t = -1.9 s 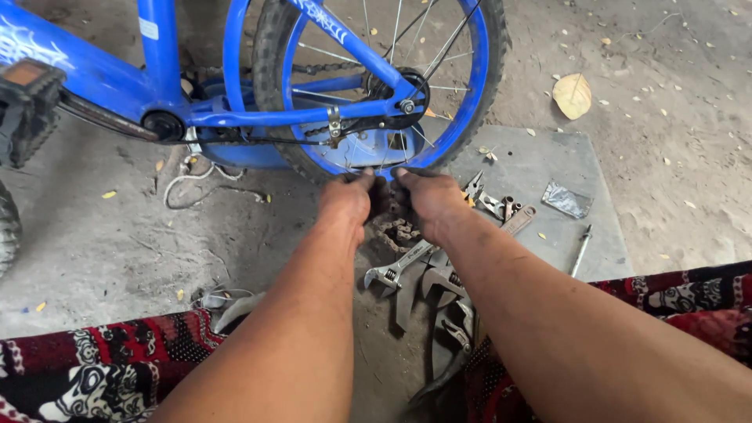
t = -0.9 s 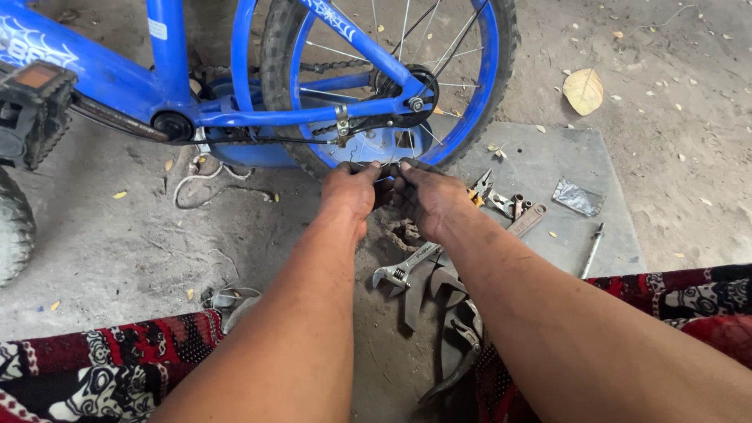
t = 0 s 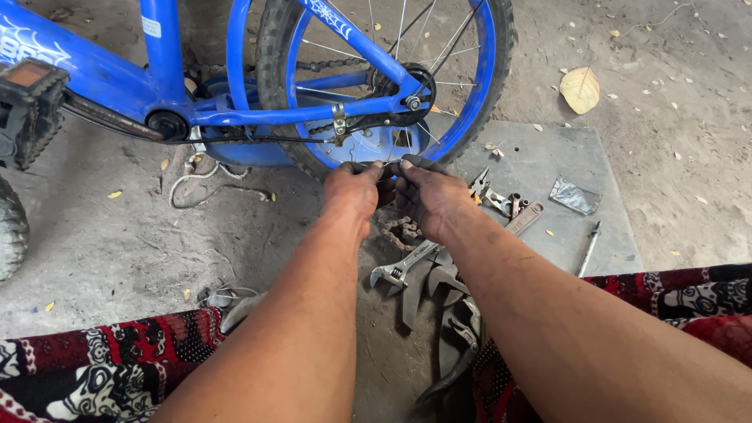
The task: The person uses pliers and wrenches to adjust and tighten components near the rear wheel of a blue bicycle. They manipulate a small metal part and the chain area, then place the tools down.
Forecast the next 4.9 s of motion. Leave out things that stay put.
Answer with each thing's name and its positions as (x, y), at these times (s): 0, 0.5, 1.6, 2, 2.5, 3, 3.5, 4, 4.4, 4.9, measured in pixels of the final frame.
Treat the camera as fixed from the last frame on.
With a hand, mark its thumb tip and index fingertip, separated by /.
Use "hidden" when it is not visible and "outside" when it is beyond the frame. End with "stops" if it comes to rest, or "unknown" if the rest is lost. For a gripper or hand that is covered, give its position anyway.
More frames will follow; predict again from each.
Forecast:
left hand: (380, 162)/(366, 166) (379, 164)/(370, 166) (375, 166)/(374, 173) (383, 172)/(391, 177) (360, 152)/(364, 151) (362, 151)/(369, 158) (366, 144)/(372, 146) (360, 140)/(367, 145) (360, 142)/(364, 143) (360, 141)/(366, 139)
right hand: (408, 163)/(407, 160) (409, 162)/(407, 160) (387, 168)/(384, 169) (391, 169)/(388, 173) (425, 157)/(418, 162) (412, 182)/(410, 190) (408, 180)/(406, 189) (399, 178)/(396, 187) (406, 176)/(405, 189) (407, 171)/(408, 182)

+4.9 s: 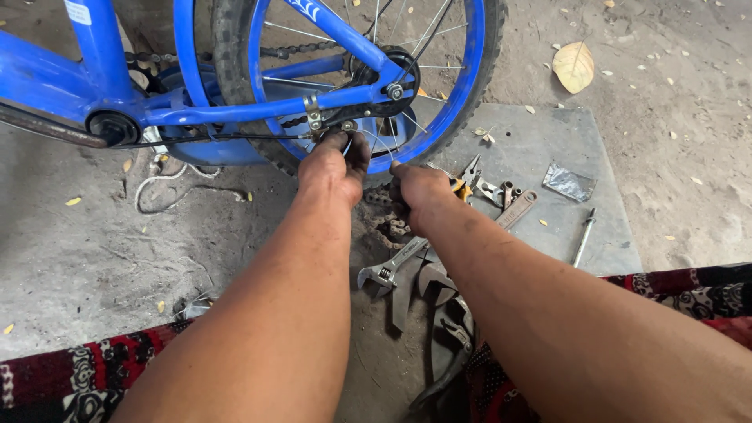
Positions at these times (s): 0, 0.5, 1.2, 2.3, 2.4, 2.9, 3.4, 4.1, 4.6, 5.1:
thin metal brake cable: (377, 141) (379, 131) (380, 124) (373, 145) (374, 145) (374, 142) (370, 144) (354, 152) (364, 147) (366, 149)
left hand: (341, 133)/(347, 129) (342, 133)/(342, 126) (349, 130)/(352, 125) (346, 136)/(344, 120) (348, 134)/(346, 120) (345, 128)/(350, 123) (347, 134)/(356, 135) (341, 135)/(343, 138) (352, 137)/(355, 136) (366, 147)/(363, 163)
right hand: (392, 162)/(393, 175) (401, 148)/(398, 155) (410, 137)/(404, 139) (391, 164)/(382, 175) (389, 167)/(380, 178) (388, 170)/(383, 179) (380, 169)/(377, 179) (364, 170)/(366, 171) (371, 171)/(374, 173) (371, 167)/(375, 167)

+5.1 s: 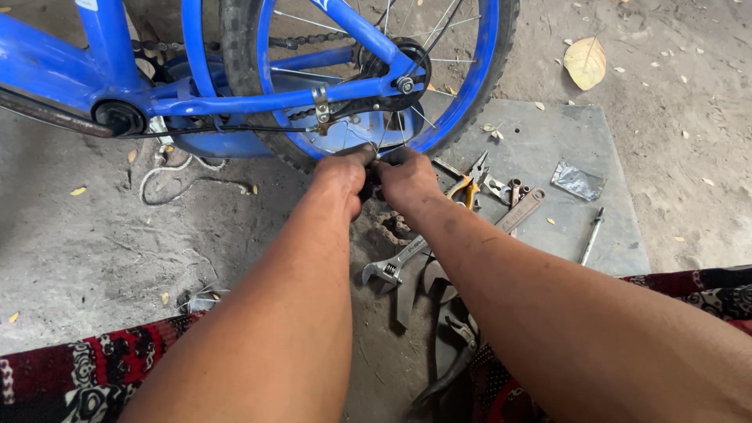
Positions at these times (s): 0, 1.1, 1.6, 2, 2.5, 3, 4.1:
thin metal brake cable: (371, 145) (371, 152) (373, 150) (374, 150) (384, 137) (380, 133) (372, 154)
left hand: (371, 143)/(367, 159) (350, 135)/(356, 137) (351, 126)/(355, 125) (352, 125)/(358, 123) (359, 131)/(364, 128) (349, 126)/(353, 128) (348, 128)/(352, 124)
right hand: (376, 163)/(380, 164) (379, 167)/(381, 155) (380, 160)/(384, 156) (383, 160)/(389, 157) (400, 141)/(405, 139) (396, 151)/(403, 151) (370, 186)/(374, 186)

